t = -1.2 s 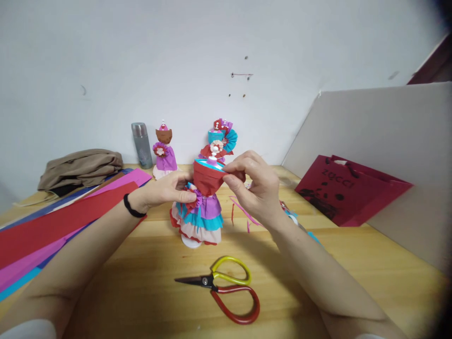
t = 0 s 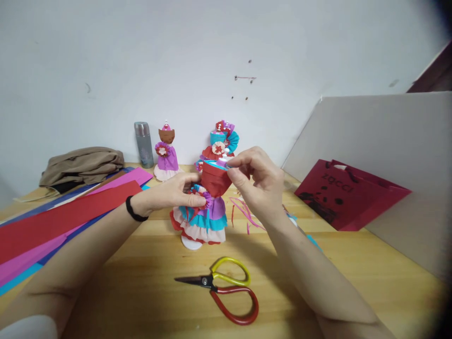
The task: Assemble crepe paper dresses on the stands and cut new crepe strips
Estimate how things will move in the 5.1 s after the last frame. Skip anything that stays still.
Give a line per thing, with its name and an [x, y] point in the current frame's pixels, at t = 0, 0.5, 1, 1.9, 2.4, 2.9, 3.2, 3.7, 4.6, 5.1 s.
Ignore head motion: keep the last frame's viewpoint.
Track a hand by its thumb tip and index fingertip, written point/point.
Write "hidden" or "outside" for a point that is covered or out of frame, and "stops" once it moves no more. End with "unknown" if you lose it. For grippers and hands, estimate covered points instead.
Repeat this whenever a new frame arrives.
red-bodice crepe paper dress with tiered skirt on a white stand: [206, 202] [201, 202] [199, 204] [200, 202] [197, 199] [180, 201] [184, 193] [194, 191] [193, 191] [194, 199]
left hand: [210, 202]/[214, 192] [204, 178]/[211, 162] [194, 171]/[200, 166] [188, 155]/[188, 151] [172, 157]/[177, 152] [175, 153]/[177, 151] [182, 155]/[186, 155] [199, 151]/[199, 152] [206, 149]/[200, 155] [201, 147]/[193, 156]
right hand: [230, 167]/[230, 172] [220, 177]/[216, 174] [231, 166]/[221, 160] [237, 160]/[220, 152] [197, 157]/[198, 156] [159, 154]/[184, 154] [169, 156]/[189, 152] [191, 139]/[209, 155] [209, 167]/[206, 166] [211, 166]/[207, 165]

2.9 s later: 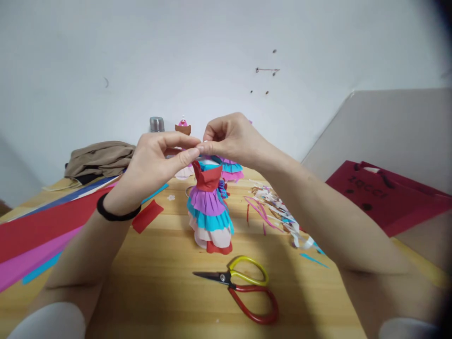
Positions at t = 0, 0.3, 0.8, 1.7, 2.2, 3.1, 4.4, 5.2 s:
red-bodice crepe paper dress with tiered skirt on a white stand: [208, 199] [211, 192] [220, 190] [218, 189] [219, 197] [223, 195] [218, 202] [214, 201]
left hand: [208, 150]/[206, 148] [212, 152]/[213, 152] [227, 149]/[226, 149] [234, 146]/[227, 152] [228, 144]/[219, 153] [240, 146]/[227, 153] [233, 145]/[226, 140] [218, 188]/[221, 153]
right hand: [188, 151]/[211, 151] [201, 153]/[217, 150] [223, 136]/[236, 152] [238, 165]/[236, 164] [240, 164]/[237, 164] [244, 162]/[240, 160] [234, 188]/[231, 174] [232, 188]/[226, 172]

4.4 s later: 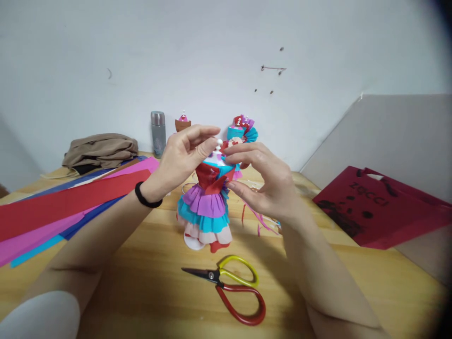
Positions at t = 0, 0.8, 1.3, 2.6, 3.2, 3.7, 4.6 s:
left hand: [225, 138]/[221, 134] [209, 182]/[216, 148] [213, 182]/[216, 157] [210, 177]/[211, 149] [211, 177]/[211, 158] [211, 177]/[211, 163] [212, 179]/[213, 166]
right hand: [225, 183]/[222, 168] [223, 183]/[216, 166] [224, 184]/[218, 163] [218, 187]/[221, 200] [214, 188]/[209, 201] [216, 187]/[209, 198] [219, 192]/[210, 203]

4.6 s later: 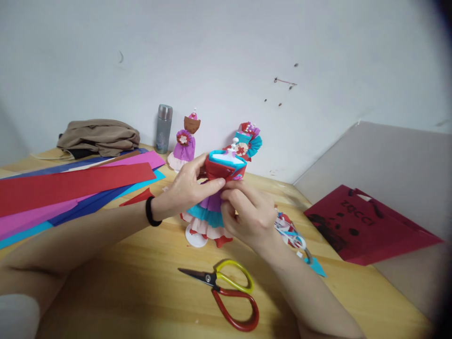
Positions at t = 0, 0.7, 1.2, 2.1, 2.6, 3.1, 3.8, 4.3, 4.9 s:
left hand: [227, 181]/[228, 167] [228, 190]/[233, 164] [225, 187]/[237, 170] [223, 184]/[234, 168] [223, 184]/[232, 169] [224, 184]/[233, 164] [226, 185]/[233, 164] [220, 185]/[232, 165] [225, 181]/[222, 166]
right hand: [231, 195]/[222, 204] [239, 195]/[227, 204] [241, 195]/[233, 204] [241, 191]/[231, 202] [238, 195]/[228, 203] [247, 189]/[236, 193] [249, 190]/[237, 194] [232, 189]/[240, 198] [225, 184]/[225, 176]

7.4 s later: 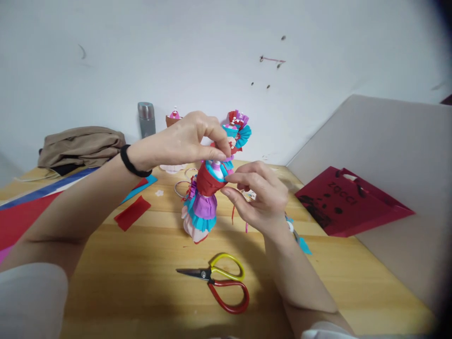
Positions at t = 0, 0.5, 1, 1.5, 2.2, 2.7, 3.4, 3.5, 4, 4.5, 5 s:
red-bodice crepe paper dress with tiered skirt on a white stand: [206, 197] [207, 196] [209, 200] [210, 201] [209, 201] [209, 206] [212, 208] stops
left hand: [231, 162]/[229, 159] [231, 160]/[233, 159] [231, 162]/[233, 165] [239, 160]/[229, 164] [235, 162]/[230, 168] [242, 166]/[229, 171] [240, 169]/[230, 174] [240, 168]/[230, 176] [242, 171]/[230, 175] [239, 170]/[240, 166] [241, 176]/[237, 181]
right hand: [225, 186]/[223, 183] [229, 185]/[226, 189] [231, 187]/[230, 192] [234, 185]/[236, 194] [230, 189]/[231, 189] [230, 188]/[230, 192] [240, 187]/[240, 188] [243, 186]/[243, 189] [237, 192]/[243, 203] [241, 183]/[237, 187] [242, 184]/[240, 193]

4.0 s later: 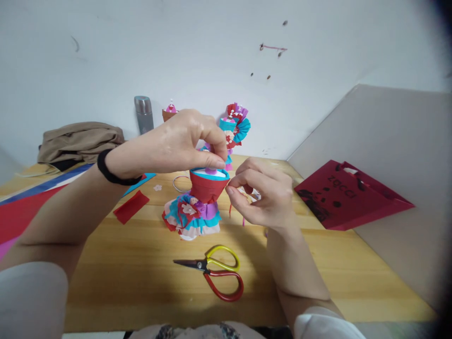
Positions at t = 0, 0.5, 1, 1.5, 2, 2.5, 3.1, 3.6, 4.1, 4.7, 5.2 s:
red-bodice crepe paper dress with tiered skirt on a white stand: [202, 201] [202, 201] [202, 202] [205, 201] [205, 201] [204, 201] [203, 202] [199, 185] [199, 149] [207, 168] [212, 168]
left hand: [231, 164]/[220, 169] [228, 163]/[231, 160] [231, 169]/[228, 174] [229, 175]/[223, 182] [237, 174]/[233, 178] [223, 196]/[233, 141] [208, 153]/[218, 149] [176, 127]/[186, 137] [134, 103]/[152, 115] [145, 109]/[146, 142] [137, 97]/[149, 147]
right hand: [228, 185]/[234, 196] [232, 177]/[229, 180] [233, 178]/[232, 187] [238, 176]/[233, 186] [235, 180]/[229, 181] [226, 179]/[227, 184] [237, 173]/[229, 171] [207, 139]/[214, 143] [203, 103]/[208, 107] [219, 131]/[218, 133] [228, 133]/[227, 133]

